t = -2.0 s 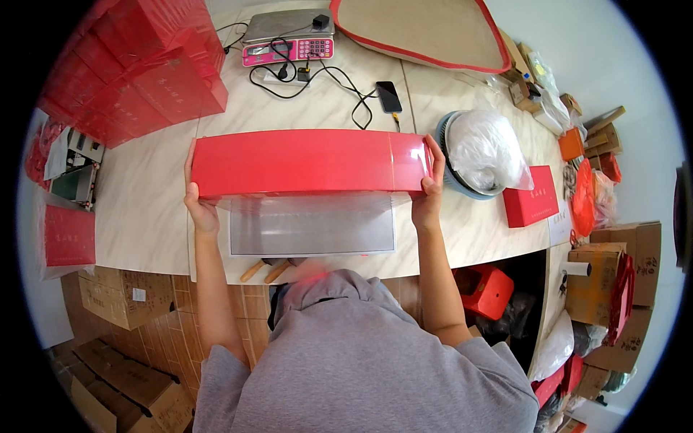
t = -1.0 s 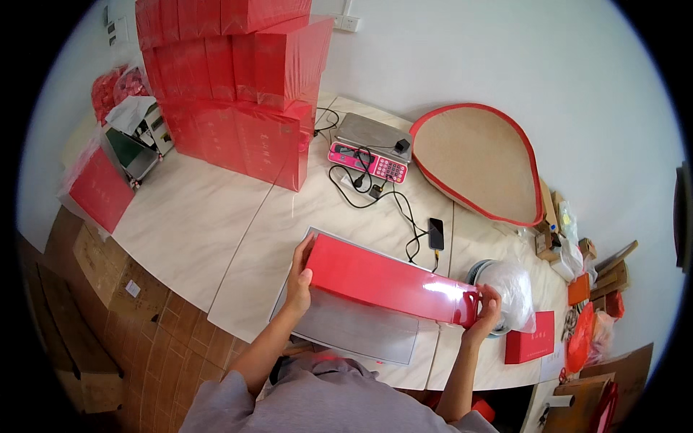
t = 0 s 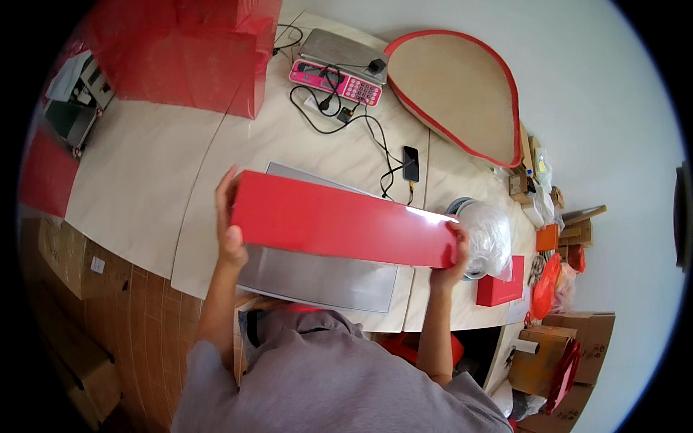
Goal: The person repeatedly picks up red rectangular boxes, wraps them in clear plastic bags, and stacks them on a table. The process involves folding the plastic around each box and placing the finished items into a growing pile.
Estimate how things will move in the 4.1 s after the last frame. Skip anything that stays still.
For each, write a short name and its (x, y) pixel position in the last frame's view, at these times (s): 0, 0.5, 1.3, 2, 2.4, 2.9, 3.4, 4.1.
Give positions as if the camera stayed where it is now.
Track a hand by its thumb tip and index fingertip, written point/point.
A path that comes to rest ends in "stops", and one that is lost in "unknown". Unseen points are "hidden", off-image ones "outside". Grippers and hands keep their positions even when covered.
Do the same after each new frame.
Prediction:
large red gift box in clear plastic wrap: (344, 222) (289, 218) (317, 211) (265, 177) (369, 194) (397, 208) (408, 214) (407, 215)
left hand: (231, 230)/(237, 170) (139, 213)/(152, 180) (212, 193)/(220, 193) (127, 181)/(145, 166) (281, 177)/(284, 140) (323, 187)/(315, 142) (309, 176)/(317, 148) (302, 177)/(316, 148)
right hand: (466, 246)/(451, 225) (403, 247)/(387, 212) (434, 260)/(420, 222) (349, 259)/(377, 209) (375, 265)/(383, 233) (425, 264)/(431, 225) (493, 239)/(489, 195) (494, 242)/(488, 197)

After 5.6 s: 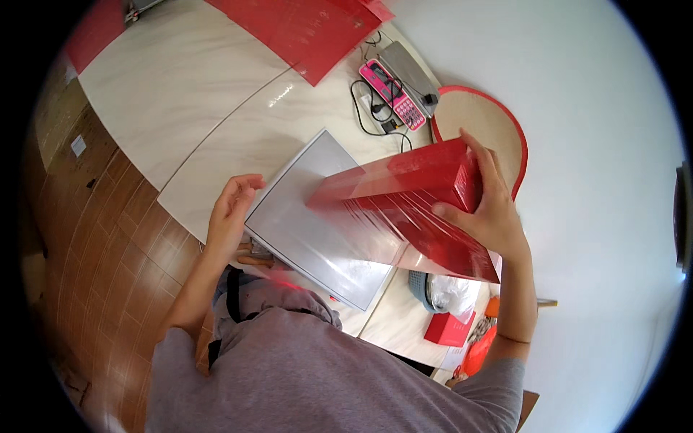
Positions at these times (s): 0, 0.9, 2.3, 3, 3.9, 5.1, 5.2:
large red gift box in clear plastic wrap: (409, 206) (389, 225) (411, 226) (375, 203) (304, 156) (434, 209) (437, 211)
left hand: (250, 187)/(261, 178) (267, 150)/(267, 129) (353, 187)/(342, 134) (248, 104)/(259, 92) (204, 141)/(207, 150) (438, 171)/(424, 131) (433, 168)/(420, 132)
right hand: (443, 210)/(472, 138) (425, 295)/(473, 250) (474, 286)/(474, 266) (439, 267)/(449, 244) (414, 225)/(416, 196) (399, 271)/(414, 243) (409, 272)/(425, 243)

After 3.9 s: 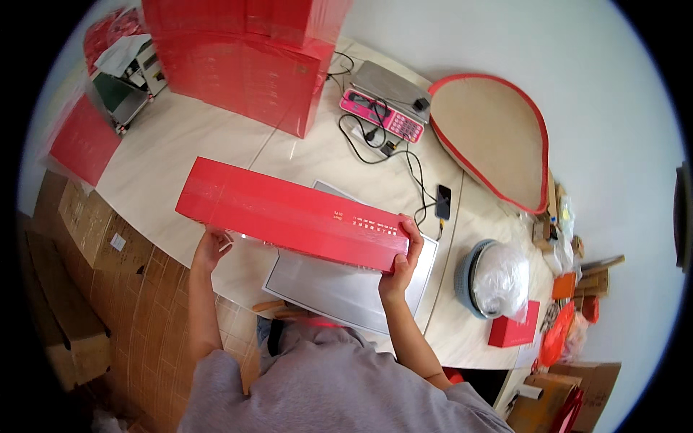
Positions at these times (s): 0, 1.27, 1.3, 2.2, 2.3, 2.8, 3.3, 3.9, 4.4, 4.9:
large red gift box in clear plastic wrap: (295, 218) (421, 233) (424, 235) (437, 236) (438, 235) (426, 235) (399, 242) (436, 282) (432, 369) (398, 353)
left hand: (216, 225)/(222, 232) (373, 214)/(364, 169) (367, 213)/(361, 171) (307, 234)/(319, 211) (309, 234)/(322, 212) (284, 247)/(298, 221) (248, 261)/(262, 249) (296, 232)/(298, 223) (438, 265)/(435, 264) (353, 326)/(354, 323)
right hand: (404, 257)/(406, 222) (415, 299)/(428, 265) (424, 299)/(439, 262) (511, 284)/(509, 237) (511, 284)/(509, 237) (505, 282)/(513, 235) (448, 282)/(469, 197) (463, 332)/(531, 260) outside (342, 410)/outside

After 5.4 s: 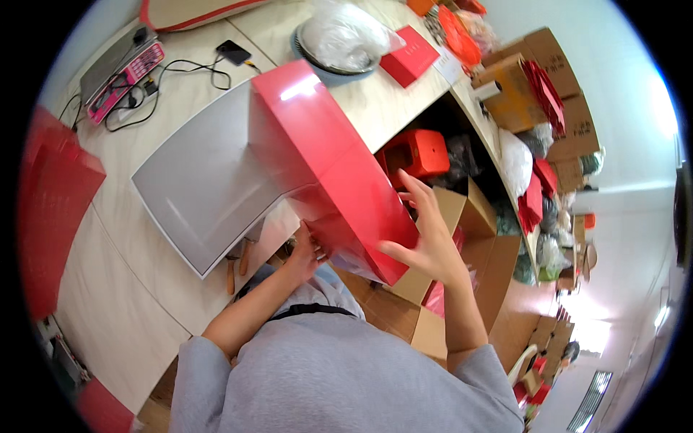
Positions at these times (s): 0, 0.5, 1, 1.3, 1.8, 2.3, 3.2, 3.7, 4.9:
large red gift box in clear plastic wrap: (330, 173) (328, 202) (296, 188) (256, 163) (326, 103) (407, 176) (367, 153) (317, 142) (317, 196)
left hand: (301, 218)/(329, 228) (330, 234)/(341, 240) (246, 264)/(265, 259) (246, 263)/(265, 256) (226, 215)/(243, 190) (401, 248)/(351, 165) (310, 190)/(338, 185) (213, 152)/(235, 121) (216, 240)/(226, 231)
right hand: (380, 249)/(407, 175) (357, 219)/(354, 153) (332, 204)/(314, 132) (285, 165)/(262, 97) (405, 70)/(387, 57) (441, 168)/(417, 155) (496, 210)/(480, 124) (418, 89)/(394, 65) (351, 219)/(339, 155)

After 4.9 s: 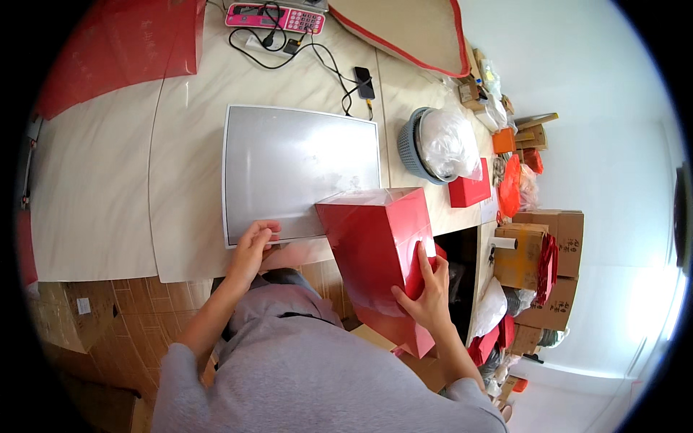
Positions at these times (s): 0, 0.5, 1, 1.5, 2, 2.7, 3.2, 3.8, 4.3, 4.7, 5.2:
large red gift box in clear plastic wrap: (384, 260) (357, 204) (387, 206) (437, 252) (422, 261) (332, 174) (307, 177) (326, 177) (358, 176) (296, 172) (302, 166)
left hand: (268, 229)/(279, 227) (241, 239)/(255, 232) (309, 256)/(298, 215) (440, 314)/(444, 223) (437, 286)/(426, 218) (326, 229)/(312, 219) (309, 239)/(310, 233) (250, 169)/(239, 160) (267, 170)/(260, 165) (202, 178)/(200, 172) (221, 157)/(206, 152)
right hand: (397, 290)/(422, 244) (375, 208)/(398, 154) (452, 261)/(472, 198) (461, 265)/(455, 248) (450, 276)/(437, 256) (362, 111)/(347, 122) (308, 107)/(298, 102) (392, 169)/(383, 164) (432, 167)/(417, 159) (371, 153)/(360, 149) (371, 153)/(360, 158)

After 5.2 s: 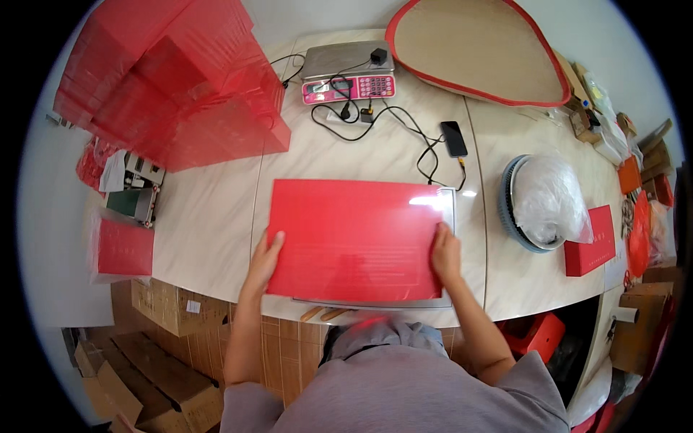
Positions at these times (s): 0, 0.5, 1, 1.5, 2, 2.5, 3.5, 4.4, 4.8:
large red gift box in clear plastic wrap: (357, 240) (373, 222) (371, 255) (364, 268) (382, 237) (363, 211) (376, 255) (370, 255) (370, 279)
left hand: (278, 232)/(277, 225) (302, 224)/(291, 206) (298, 255)/(294, 233) (281, 260)/(287, 241) (304, 238)/(306, 222) (270, 212)/(286, 204) (281, 262)/(289, 249) (289, 251)/(295, 235) (285, 261)/(295, 250)
right hand: (439, 224)/(433, 229) (464, 210)/(463, 198) (457, 246)/(459, 226) (454, 257)/(451, 236) (464, 234)/(468, 220) (449, 195)/(435, 192) (464, 268)/(464, 261) (451, 259)/(454, 236) (455, 286)/(459, 263)

